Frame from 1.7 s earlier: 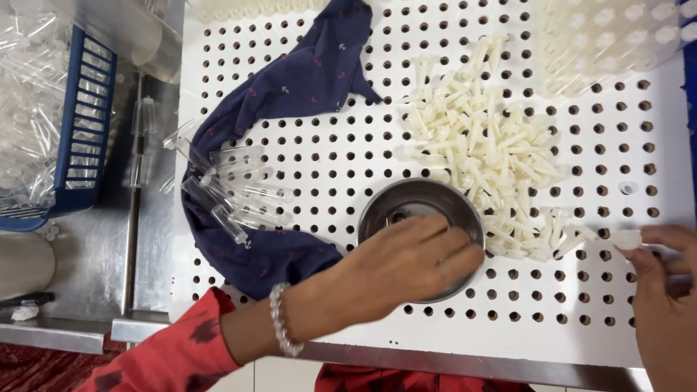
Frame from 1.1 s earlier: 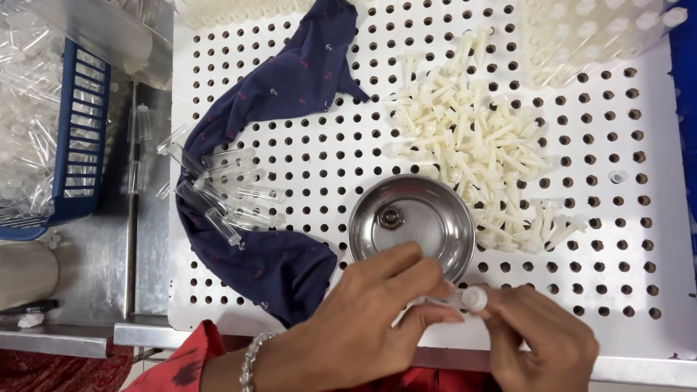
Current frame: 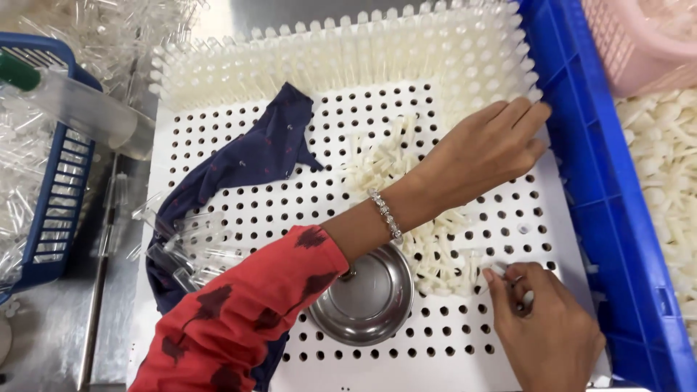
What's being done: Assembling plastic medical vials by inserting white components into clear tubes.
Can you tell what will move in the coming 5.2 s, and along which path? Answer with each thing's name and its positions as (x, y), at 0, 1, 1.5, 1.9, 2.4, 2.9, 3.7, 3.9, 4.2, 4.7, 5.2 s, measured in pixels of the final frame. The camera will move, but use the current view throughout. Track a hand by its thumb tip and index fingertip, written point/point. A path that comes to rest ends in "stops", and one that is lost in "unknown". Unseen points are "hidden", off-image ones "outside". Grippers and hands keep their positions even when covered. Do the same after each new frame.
white plastic insert: (469, 259) (517, 113) (517, 113) (517, 113) (517, 113) (517, 113) (517, 113) (517, 113) (517, 113) hidden hidden
clear plastic tube: hidden (232, 215) hidden hidden hidden (339, 272) (377, 348) (391, 357) (480, 225) hidden hidden
white plastic insert: (499, 271) (531, 274) (521, 278) (511, 284) (453, 318) (418, 320) (398, 358) (402, 360) (484, 247) hidden hidden
left hand: (519, 142)/(512, 147) (235, 224)/(233, 205) (343, 291)/(372, 271) (321, 291)/(349, 268) (351, 311)/(375, 296) (329, 289)/(356, 265) (351, 352)/(361, 352) (352, 357)/(372, 363) (490, 242)/(498, 236) (487, 161)/(516, 142) (149, 210)/(137, 199)
right hand: (491, 274)/(514, 281) (539, 280)/(541, 275) (537, 284)/(532, 274) (520, 299)/(523, 285) (456, 324)/(447, 312) (420, 328)/(419, 318) (417, 351)/(407, 353) (405, 362)/(411, 380) (474, 323)/(467, 315) (480, 267)/(492, 265) (562, 285)/(561, 287)

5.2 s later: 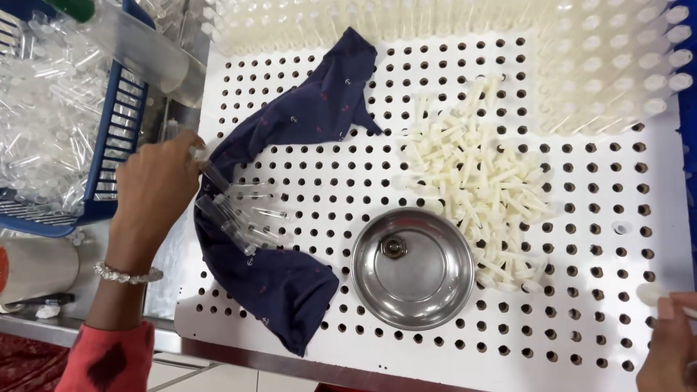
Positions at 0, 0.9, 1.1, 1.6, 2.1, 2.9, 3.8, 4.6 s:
clear plastic tube: (199, 154) hidden hidden (432, 319) (441, 361) hidden hidden hidden
white plastic insert: (653, 295) (621, 347) (586, 371) (458, 323) (457, 367) hidden hidden hidden
white plastic insert: hidden hidden hidden hidden hidden hidden (604, 309) (599, 329)
left hand: (207, 162)/(197, 149) (374, 289)/(392, 274) (385, 306)/(411, 286) (411, 317)/(422, 306) (416, 382)/(423, 381) outside (267, 138)/(292, 147) (320, 212)/(347, 206)
right hand: (656, 299)/(655, 301) (616, 345)/(622, 341) (578, 372)/(551, 357) (471, 334)/(472, 312) (477, 369)/(456, 361) (568, 307)/(568, 273) (643, 295)/(646, 290) (618, 339)/(624, 335)

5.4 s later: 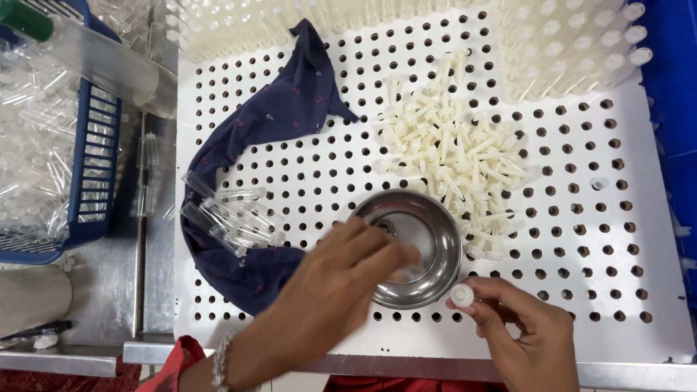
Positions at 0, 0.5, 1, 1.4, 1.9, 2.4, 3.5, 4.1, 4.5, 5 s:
clear plastic tube: (391, 271) (450, 340) (517, 122) hidden hidden hidden hidden hidden hidden hidden
white plastic insert: (462, 295) (463, 345) hidden hidden hidden hidden hidden hidden hidden hidden
clear plastic tube: hidden hidden hidden hidden hidden (311, 179) (437, 304) (459, 331) hidden hidden
white plastic insert: hidden hidden hidden hidden (547, 255) (564, 247) (476, 306) (474, 338) hidden hidden
left hand: (377, 270)/(406, 244) (408, 323)/(430, 324) (542, 164)/(552, 153) (544, 86)/(543, 87) (215, 176)/(234, 175) (315, 187)/(314, 176) (429, 314)/(420, 297) (420, 309)/(440, 320) (553, 131)/(561, 123) (524, 99)/(555, 89)
right hand: (469, 304)/(465, 286) (474, 341)/(461, 340) (545, 262)/(529, 254) (514, 239)/(515, 221) (552, 254)/(556, 246) (570, 247)/(571, 244) (500, 309)/(485, 284) (481, 339)/(479, 359) (505, 270)/(506, 243) (496, 259)/(514, 223)

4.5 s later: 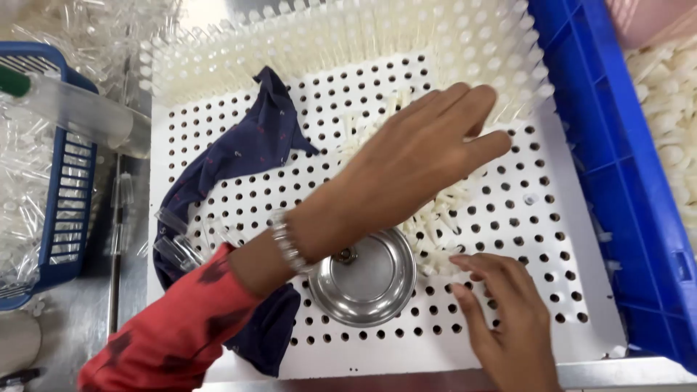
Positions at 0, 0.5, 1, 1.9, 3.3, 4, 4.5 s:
clear plastic tube: hidden hidden (228, 247) hidden (404, 310) hidden hidden
white plastic insert: hidden hidden (447, 255) (538, 246) (425, 325) hidden hidden
left hand: (481, 162)/(487, 155) (460, 133)/(484, 125) (207, 235)/(241, 232) (315, 276)/(340, 252) (378, 288)/(391, 294) (498, 129)/(496, 128) (198, 271)/(226, 253)
right hand: (458, 286)/(458, 261) (452, 276)/(463, 243) (453, 262)/(457, 239) (533, 242)/(546, 238) (433, 333)/(443, 355) (435, 262)/(442, 253) (541, 262)/(541, 247)

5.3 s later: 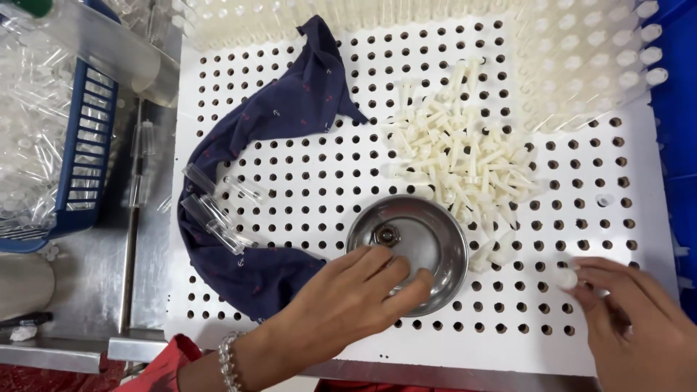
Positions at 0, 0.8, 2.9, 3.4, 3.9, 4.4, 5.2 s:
clear plastic tube: hidden (451, 359) (407, 305) (413, 298) (407, 313) (455, 341) hidden
white plastic insert: (565, 278) (458, 368) hidden hidden hidden (485, 369) (476, 336)
left hand: (378, 299)/(419, 273) (425, 356)/(439, 355) (398, 299)/(380, 300) (408, 301)/(398, 307) (398, 322)/(393, 325) (439, 349)/(422, 332) (377, 274)/(412, 240)
right hand: (578, 290)/(583, 275) (460, 364)/(461, 365) unknown

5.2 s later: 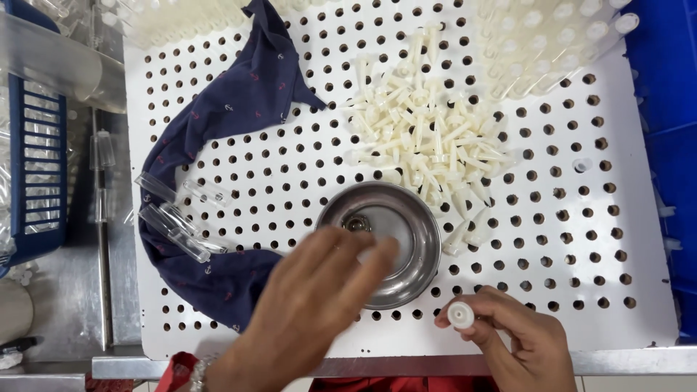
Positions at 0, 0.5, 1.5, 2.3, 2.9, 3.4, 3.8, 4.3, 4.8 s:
white plastic insert: (461, 316) (450, 319) (440, 368) hidden hidden hidden hidden hidden hidden
clear plastic tube: hidden hidden hidden hidden (201, 161) (274, 201) (346, 239) (416, 336) (504, 142)
white plastic insert: hidden hidden hidden hidden (454, 237) (523, 292) (479, 299) (431, 340) (522, 176)
left hand: (348, 270)/(378, 231) (341, 268)/(370, 223) (415, 386)/(389, 377) (558, 37)/(559, 36) (200, 186)/(209, 168) (358, 299)/(374, 287) (331, 264)/(372, 236) (400, 345)/(391, 340) (540, 195)/(536, 170)
right hand: (465, 321)/(452, 318) (454, 320)/(446, 308) (449, 368)/outside (518, 276)/(520, 241) (471, 245)/(468, 223) (523, 298)/(520, 284) (488, 291)/(470, 283) (465, 323)/(450, 311) (500, 310)/(467, 289)

